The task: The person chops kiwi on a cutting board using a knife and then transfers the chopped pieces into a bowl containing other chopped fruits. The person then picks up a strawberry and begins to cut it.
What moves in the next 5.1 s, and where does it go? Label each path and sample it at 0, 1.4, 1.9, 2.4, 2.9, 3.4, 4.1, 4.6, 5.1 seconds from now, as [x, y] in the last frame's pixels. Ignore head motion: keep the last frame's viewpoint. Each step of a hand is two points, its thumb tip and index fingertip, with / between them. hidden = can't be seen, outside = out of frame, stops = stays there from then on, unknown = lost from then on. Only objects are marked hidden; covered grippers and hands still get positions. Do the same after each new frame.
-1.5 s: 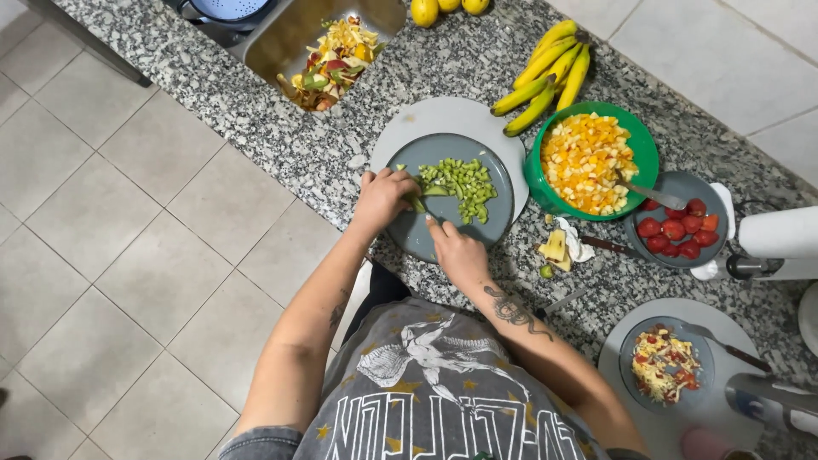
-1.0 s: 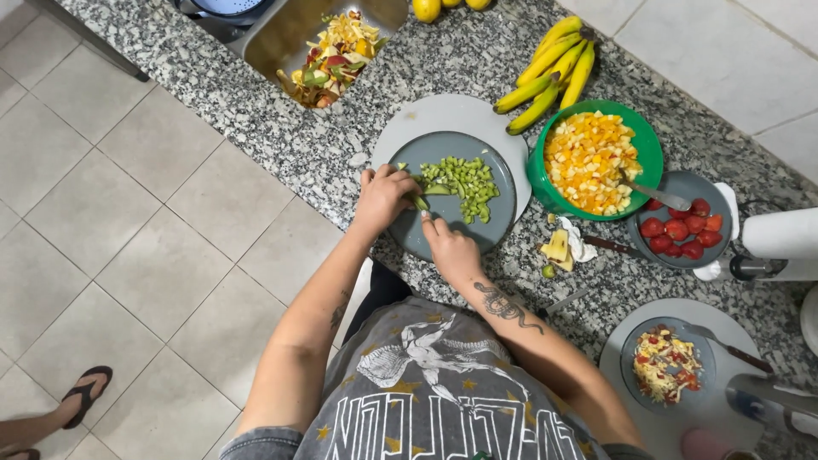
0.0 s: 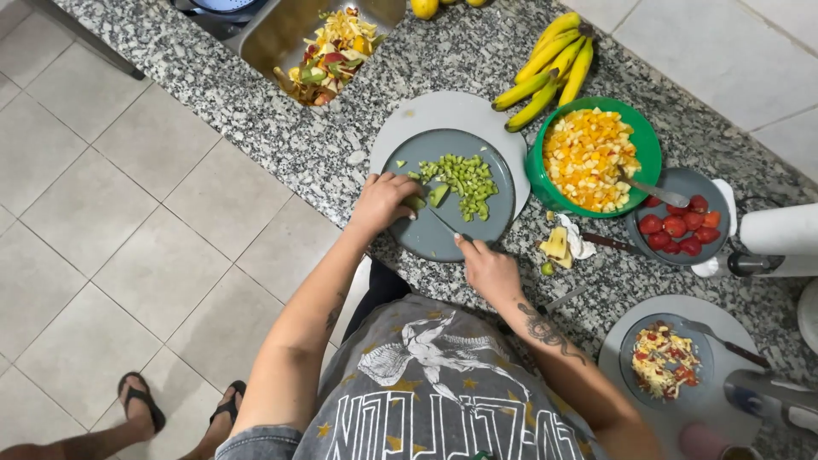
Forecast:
kitchen knife: [446, 224] [438, 209] [426, 200] [439, 216] [424, 202] [428, 213] [427, 204] [424, 205] [433, 210]
right hand: [469, 257]/[460, 244] [451, 240]/[446, 224] [439, 230]/[434, 213] [452, 246]/[447, 230] [438, 232]/[433, 215] [440, 238]/[433, 222] [440, 235]/[435, 219] [434, 231]/[426, 212] [446, 238]/[440, 223]

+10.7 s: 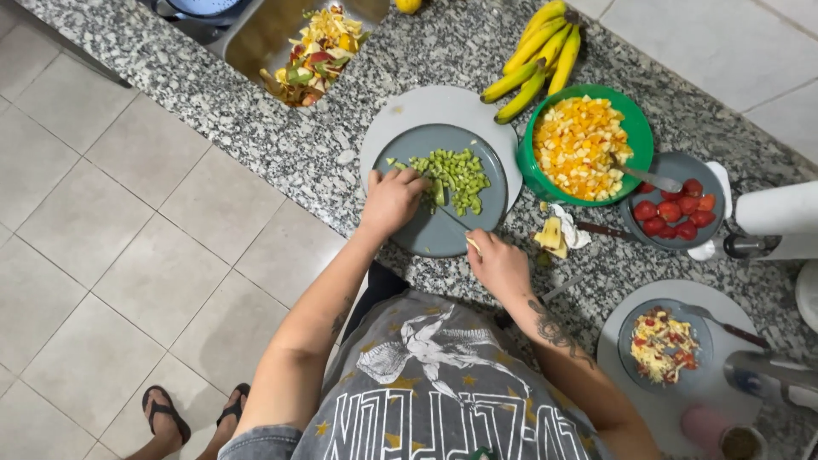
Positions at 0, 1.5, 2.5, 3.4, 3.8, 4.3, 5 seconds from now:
kitchen knife: [455, 220] [449, 205] [445, 217] [435, 206] [445, 211] [449, 204] [439, 199]
peeled kiwi slice: [437, 192] [426, 196] [424, 200] [426, 200] [431, 204] [426, 195] [420, 197]
left hand: [422, 192]/[424, 188] [424, 204]/[422, 193] [419, 210]/[427, 195] [421, 209]/[427, 194] [434, 210]/[435, 204] [422, 207]/[423, 192] [423, 205]/[425, 190]
right hand: [473, 248]/[471, 239] [465, 238]/[458, 222] [476, 242]/[460, 228] [461, 221]/[443, 214] [475, 230]/[456, 219] [470, 238]/[460, 218] [454, 228]/[446, 208]

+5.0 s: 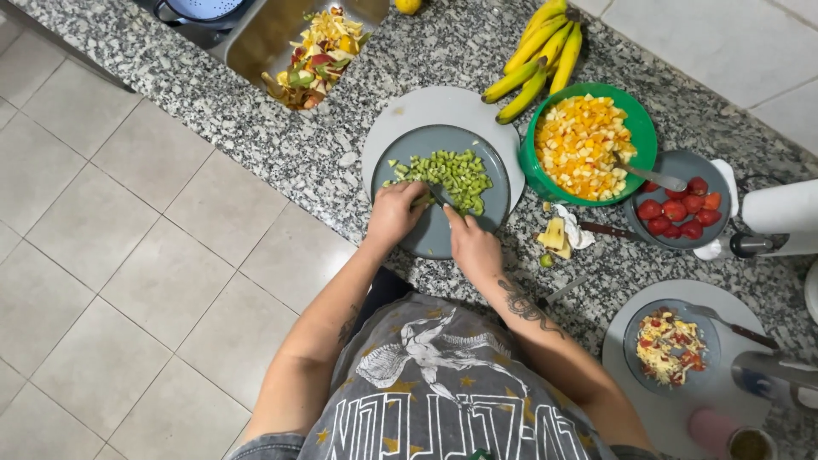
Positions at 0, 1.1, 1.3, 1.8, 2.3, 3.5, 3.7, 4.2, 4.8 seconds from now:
right hand: [456, 229]/[448, 210] [462, 236]/[455, 216] [457, 230]/[451, 211] [459, 245]/[453, 224] [463, 237]/[459, 218] [466, 246]/[461, 227] [456, 237]/[450, 218] [442, 226]/[436, 207] [452, 237]/[447, 221]

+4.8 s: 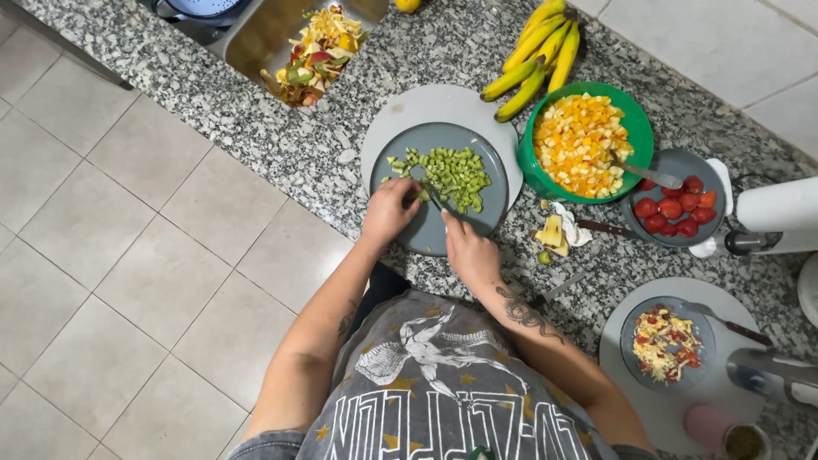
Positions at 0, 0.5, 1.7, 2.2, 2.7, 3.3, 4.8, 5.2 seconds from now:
kitchen knife: [437, 203] [439, 203] [431, 199] [435, 203] [428, 200] [440, 206] [438, 201] [418, 200]
peeled kiwi slice: [422, 195] [424, 197] [420, 195] [417, 192] [413, 192] [411, 190] [408, 189] [403, 190]
left hand: [421, 201]/[420, 189] [425, 203]/[421, 190] [423, 201]/[420, 188] [418, 201]/[412, 189] [420, 199]/[411, 189] [414, 197]/[408, 186] [410, 204]/[404, 189] [407, 195]/[402, 190]
right hand: [452, 233]/[446, 217] [454, 233]/[446, 214] [441, 228]/[435, 210] [448, 232]/[443, 216] [440, 228]/[434, 212] [455, 238]/[448, 221] [454, 232]/[447, 216] [435, 230]/[428, 214]

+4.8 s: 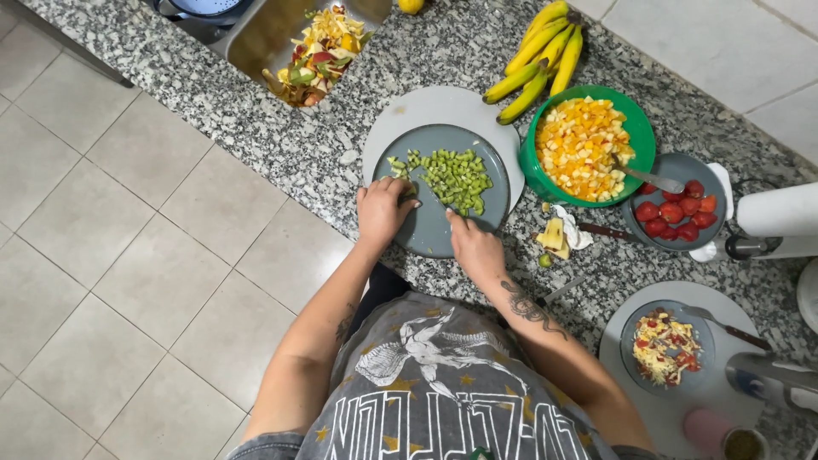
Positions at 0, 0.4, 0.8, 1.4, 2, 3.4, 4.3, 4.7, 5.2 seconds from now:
kitchen knife: [441, 202] [421, 200] [420, 196] [421, 195] [428, 202] hidden [441, 208] [441, 206] [435, 201]
left hand: [413, 205]/[408, 189] [410, 195]/[405, 190] [415, 196]/[407, 192] [405, 193]/[400, 187] [404, 181]/[401, 175] [435, 181]/[434, 173] [422, 206]/[420, 199] stops
right hand: [457, 233]/[450, 217] [438, 231]/[431, 215] [433, 226]/[426, 208] [436, 228]/[431, 211] [445, 235]/[438, 218] [444, 248]/[434, 236] [456, 238]/[449, 221] [456, 241]/[448, 221] [446, 232]/[441, 214]

